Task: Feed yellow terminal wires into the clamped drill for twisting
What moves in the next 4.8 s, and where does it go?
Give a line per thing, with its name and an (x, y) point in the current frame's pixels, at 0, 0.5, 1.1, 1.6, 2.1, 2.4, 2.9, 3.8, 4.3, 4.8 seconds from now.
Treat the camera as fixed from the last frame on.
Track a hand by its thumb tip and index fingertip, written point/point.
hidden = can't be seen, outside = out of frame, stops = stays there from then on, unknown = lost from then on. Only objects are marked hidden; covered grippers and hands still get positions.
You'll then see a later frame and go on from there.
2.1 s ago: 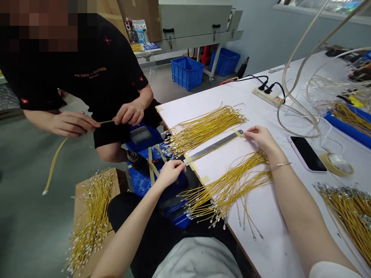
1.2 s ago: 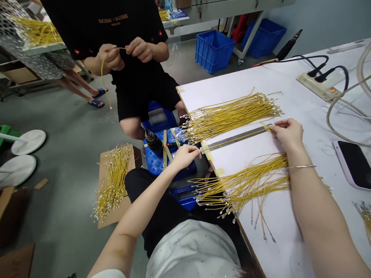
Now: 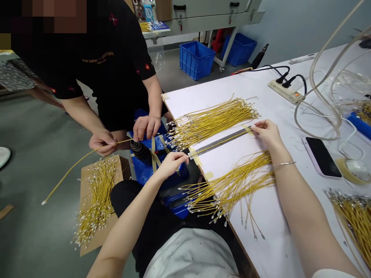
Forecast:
yellow terminal wire: (221, 142) (221, 140) (181, 136) (166, 126) stops
left hand: (189, 156)/(188, 165) (182, 158)/(181, 167) (136, 162)/(138, 169) (123, 149)/(124, 155) (125, 146)/(127, 151) (126, 145)/(129, 151) (125, 144)/(130, 148) stops
right hand: (251, 128)/(256, 125) (252, 125)/(258, 122) (214, 117)/(218, 113) (200, 111)/(202, 109) (200, 113)/(202, 110) (200, 114)/(202, 110) (199, 115)/(202, 111) (199, 117)/(202, 111) (202, 115)/(199, 116) (202, 115)/(201, 117)

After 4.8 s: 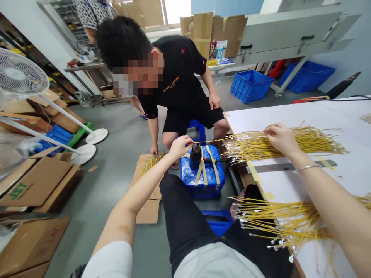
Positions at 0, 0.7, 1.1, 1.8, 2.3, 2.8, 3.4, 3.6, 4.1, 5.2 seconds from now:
yellow terminal wire: (229, 137) (230, 137) (243, 139) outside outside outside hidden hidden hidden hidden
left hand: (192, 143)/(194, 144) (192, 141)/(193, 145) (203, 144)/(203, 147) (269, 150)/(268, 150) (294, 159)/(308, 159) (278, 157)/(285, 156) (254, 178)/(258, 172) (254, 181)/(260, 175) (281, 188)/(286, 180) outside
right hand: (266, 133)/(264, 135) (268, 133)/(268, 135) (284, 133)/(283, 134) unknown

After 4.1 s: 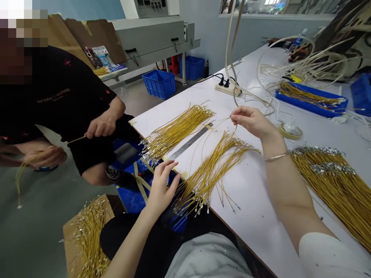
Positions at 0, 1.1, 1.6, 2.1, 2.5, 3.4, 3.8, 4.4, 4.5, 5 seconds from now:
yellow terminal wire: (200, 139) (276, 121) (243, 144) (210, 130) (186, 142) (189, 142) stops
left hand: (178, 173)/(179, 163) (224, 157)/(226, 166) (216, 160)/(219, 158) (176, 162)/(178, 161) (159, 171)/(162, 168) (157, 171)/(162, 165) (163, 166)/(165, 170) (165, 165)/(167, 170) stops
right hand: (231, 119)/(232, 118) (363, 56)/(350, 78) unknown

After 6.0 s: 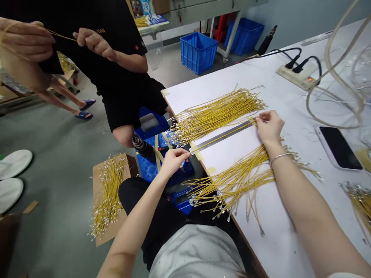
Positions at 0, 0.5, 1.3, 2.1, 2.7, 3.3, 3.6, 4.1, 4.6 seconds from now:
yellow terminal wire: (224, 136) (223, 136) (223, 137) (225, 136) (225, 136) (225, 136) (224, 137) (208, 134) (174, 130)
left hand: (191, 153)/(191, 157) (191, 153)/(190, 156) (190, 153)/(191, 155) (190, 154)/(192, 156) (189, 154)/(192, 157) (190, 154)/(192, 156) (189, 153)/(191, 156) (166, 155)/(169, 158) (128, 158)/(132, 159)
right hand: (257, 119)/(259, 116) (256, 119)/(261, 115) (256, 120)/(261, 115) (256, 120)/(261, 116) (257, 120)/(261, 116) (256, 119)/(261, 116) (257, 119)/(262, 115) (241, 112)/(245, 108) (207, 110)/(211, 105)

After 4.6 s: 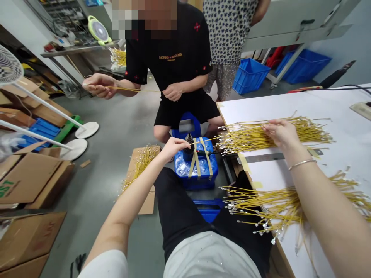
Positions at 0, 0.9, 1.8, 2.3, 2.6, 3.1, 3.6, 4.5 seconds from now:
yellow terminal wire: (229, 135) (222, 128) (221, 129) (219, 130) (222, 129) (224, 129) stops
left hand: (190, 146)/(190, 148) (186, 136)/(186, 139) (185, 135)/(187, 137) (184, 134)/(186, 135) (186, 134)/(186, 134) (185, 135)/(186, 136) (185, 135)/(185, 137) (184, 135)/(182, 141)
right hand: (263, 127)/(269, 123) (254, 126)/(260, 121) (254, 126)/(259, 121) (258, 125)/(263, 114) (262, 123)/(270, 109) (261, 124)/(263, 113) (261, 124)/(258, 116) (263, 123)/(258, 118)

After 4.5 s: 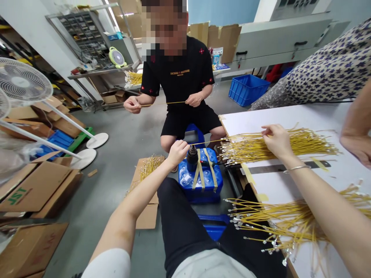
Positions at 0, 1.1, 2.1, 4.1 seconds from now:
yellow terminal wire: (226, 138) (297, 145) hidden hidden
left hand: (188, 145)/(186, 151) (250, 146)/(254, 146) (337, 189)/(328, 182) outside

